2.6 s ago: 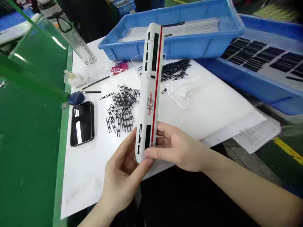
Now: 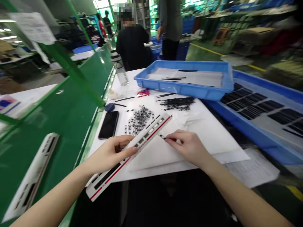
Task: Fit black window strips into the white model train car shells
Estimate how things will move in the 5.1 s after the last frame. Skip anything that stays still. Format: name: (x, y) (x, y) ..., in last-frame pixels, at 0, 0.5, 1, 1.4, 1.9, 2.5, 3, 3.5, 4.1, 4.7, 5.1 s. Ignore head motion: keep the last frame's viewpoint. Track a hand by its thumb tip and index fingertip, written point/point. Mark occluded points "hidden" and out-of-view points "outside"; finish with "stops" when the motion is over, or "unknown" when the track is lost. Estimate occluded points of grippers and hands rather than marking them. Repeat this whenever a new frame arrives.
white train car shell with red stripe: (130, 154) (150, 144) (148, 143) (148, 143) (146, 142) (146, 143) (144, 144) (144, 147) (155, 138) (156, 135) (158, 134)
short black window frame piece: (162, 136) (159, 128) stops
long black window frame strip: hidden hidden hidden (164, 86) (167, 108) (172, 140) (168, 141) (167, 143) (169, 127) (164, 126) (166, 125)
left hand: (141, 150)/(143, 145) (158, 147)/(161, 148) (160, 144)/(157, 151) (160, 143)/(155, 151) (157, 145)/(158, 149) (146, 153)/(168, 145) (147, 153)/(167, 146) (158, 151)/(167, 148) (160, 148)/(163, 132) (160, 150)/(161, 129) (160, 150)/(160, 128)
right hand: (166, 140)/(165, 142) (179, 103)/(178, 102) (173, 104)/(172, 103) (166, 90)/(166, 92) (172, 105)/(173, 106) (175, 137)/(176, 140) (168, 140)/(171, 139) (167, 141)/(169, 145) (158, 140)/(167, 126) (157, 144)/(156, 129) (157, 139)/(159, 128)

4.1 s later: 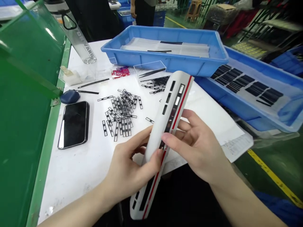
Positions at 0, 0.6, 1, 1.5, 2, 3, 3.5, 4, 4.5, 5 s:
white train car shell with red stripe: (160, 145) (160, 140) (160, 140) (161, 143) (163, 145) (152, 155) (156, 152) (152, 155) (147, 155) (142, 148)
long black window frame strip: (171, 118) (165, 117) (167, 116) (167, 118) (167, 118) (151, 133) (157, 128) (158, 132) hidden hidden
left hand: (162, 151)/(162, 126) (161, 153)/(160, 123) (161, 152)/(158, 122) (160, 154)/(161, 123) (162, 150)/(161, 119) (159, 149)/(144, 117) (162, 153)/(139, 110) (162, 155)/(138, 110) (154, 138)/(138, 110) (148, 119)/(141, 113)
right hand: (159, 142)/(168, 117) (159, 149)/(154, 125) (160, 142)/(159, 123) (162, 131)/(158, 117) (165, 117)/(167, 117) (160, 137)/(154, 117) (160, 127)/(152, 98) (157, 120)/(157, 110) (153, 115)/(161, 106) (182, 179)/(182, 188)

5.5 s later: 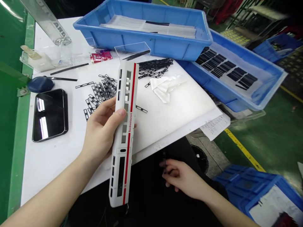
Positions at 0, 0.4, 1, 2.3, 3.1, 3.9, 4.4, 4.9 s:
white train car shell with red stripe: (123, 132) (122, 137) (128, 134) (129, 132) (132, 125) (132, 128) (132, 127) (133, 125)
long black window frame strip: hidden (195, 148) (158, 85) (138, 101) (139, 102) (137, 108) (138, 106) (140, 109)
left hand: (129, 105)/(126, 99) (132, 105)/(129, 101) (132, 114)/(134, 99) (140, 131)/(133, 97) (138, 128)/(131, 95) (136, 125)/(131, 104) (138, 124)/(132, 102) (143, 131)/(122, 95)
right hand: (164, 177)/(162, 171) (184, 159)/(180, 163) (144, 105)/(143, 103) (134, 120)/(134, 98) (135, 101)/(149, 71) (135, 102)/(142, 67) (138, 104)/(142, 66) (135, 92)/(142, 77)

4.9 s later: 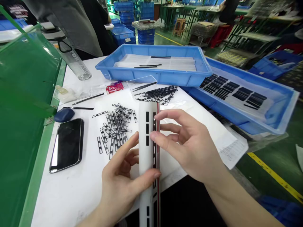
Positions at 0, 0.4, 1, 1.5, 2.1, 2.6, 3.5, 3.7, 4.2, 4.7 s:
white train car shell with red stripe: (149, 167) (147, 168) (146, 170) (142, 167) (141, 167) (142, 164) (140, 166) (141, 166) (145, 166) (146, 166)
long black window frame strip: (155, 148) (156, 150) (161, 147) (166, 144) (152, 135) (147, 137) (143, 139) (144, 139) (148, 141) (149, 141)
left hand: (157, 169)/(137, 134) (157, 171)/(136, 137) (155, 173)/(138, 142) (146, 155)/(131, 131) (142, 145)/(133, 128) (144, 147)/(138, 130) (147, 152)/(137, 133) (147, 155)/(137, 132) (151, 157)/(140, 131) (152, 157)/(141, 131)
right hand: (150, 134)/(155, 119) (147, 134)/(153, 132) (153, 130)/(156, 128) (168, 125)/(179, 123) (149, 114)/(159, 105) (143, 116)/(148, 108) (142, 126)/(149, 105) (145, 136)/(149, 105) (147, 140)/(147, 101) (147, 136)/(151, 99)

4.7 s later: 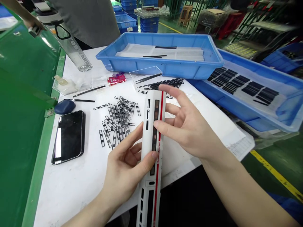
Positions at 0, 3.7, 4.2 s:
white train car shell with red stripe: (151, 160) (147, 139) (148, 152)
long black window frame strip: (155, 134) (147, 117) (151, 120)
dark tinted window strip: hidden (178, 104) (159, 127)
left hand: (158, 151)/(146, 123) (150, 135)/(138, 125) (148, 138)/(145, 123)
right hand: (153, 129)/(158, 89) (180, 93)/(185, 82) (159, 130)/(160, 113)

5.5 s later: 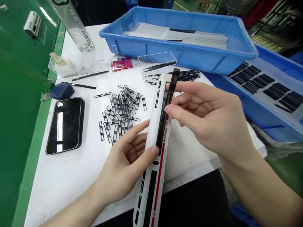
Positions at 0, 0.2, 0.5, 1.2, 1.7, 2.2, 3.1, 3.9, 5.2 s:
white train car shell with red stripe: (155, 153) (155, 153) (154, 153) (156, 151) (160, 154) (173, 169) (180, 180) (187, 189) hidden
dark tinted window strip: (166, 110) (166, 111) (164, 111) (163, 114) (170, 117) (183, 128) (191, 134) (199, 141) hidden
left hand: (158, 145)/(155, 121) (157, 145)/(156, 122) (160, 146)/(157, 122) (162, 151)/(155, 121) (161, 157)/(153, 122) (166, 167)/(158, 130) (171, 172)/(159, 134) (173, 178)/(160, 137) unknown
right hand: (166, 108)/(168, 89) (167, 108)/(168, 89) (165, 111)/(164, 93) (153, 140)/(158, 109) (158, 138)/(161, 125) (181, 126)/(182, 113) unknown

